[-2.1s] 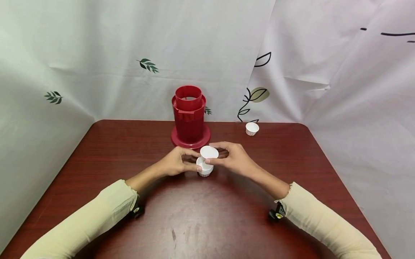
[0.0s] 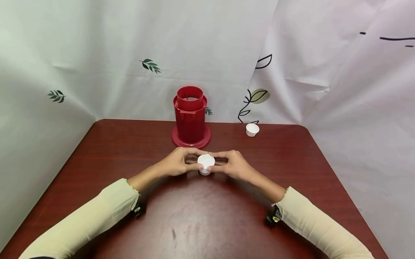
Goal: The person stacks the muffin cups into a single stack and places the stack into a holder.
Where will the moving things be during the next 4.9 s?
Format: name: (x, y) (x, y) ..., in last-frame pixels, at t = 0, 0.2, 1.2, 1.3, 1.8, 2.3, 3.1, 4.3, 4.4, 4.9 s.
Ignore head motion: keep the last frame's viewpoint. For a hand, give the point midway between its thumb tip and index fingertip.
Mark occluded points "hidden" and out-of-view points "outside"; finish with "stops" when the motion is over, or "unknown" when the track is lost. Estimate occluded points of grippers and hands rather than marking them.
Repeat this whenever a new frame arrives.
white paper muffin cup: (252, 129) (252, 129) (252, 129) (252, 129) (252, 129) (252, 129) (252, 129) (251, 132) (250, 132) (246, 135)
right hand: (205, 163) (204, 163) (229, 140) (232, 138) (242, 132) (251, 129) (248, 131) (248, 132) (248, 132) (243, 135)

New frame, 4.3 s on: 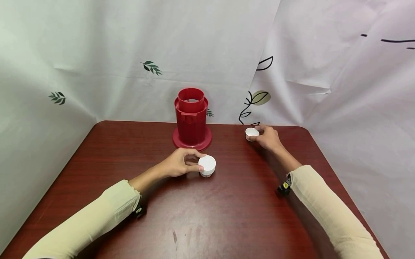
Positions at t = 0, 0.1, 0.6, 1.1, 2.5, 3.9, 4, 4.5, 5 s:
white paper muffin cup: (252, 134) (251, 134) (247, 137) (240, 141) (212, 155) (207, 162) stops
right hand: (249, 133) (249, 134) (244, 136) (237, 140) (208, 157) (205, 164) stops

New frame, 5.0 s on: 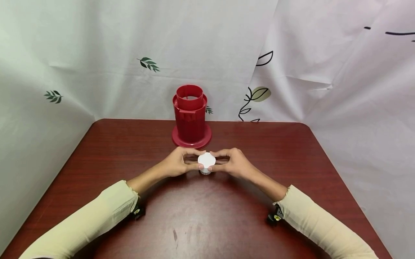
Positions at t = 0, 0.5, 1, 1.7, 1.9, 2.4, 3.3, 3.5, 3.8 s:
white fluted paper muffin cup stack: (206, 172) (206, 172) (206, 172) (205, 172) (204, 171) (203, 164) (199, 140) (197, 132) (196, 120)
white paper muffin cup: (207, 161) (206, 161) (206, 161) (205, 161) (205, 160) (203, 152) (199, 126) (197, 117) (196, 105)
left hand: (201, 163) (202, 161) (201, 163) (200, 164) (199, 162) (197, 154) (191, 127) (189, 118) (188, 103)
right hand: (205, 164) (205, 162) (204, 163) (203, 164) (203, 162) (203, 154) (198, 129) (196, 119) (194, 106)

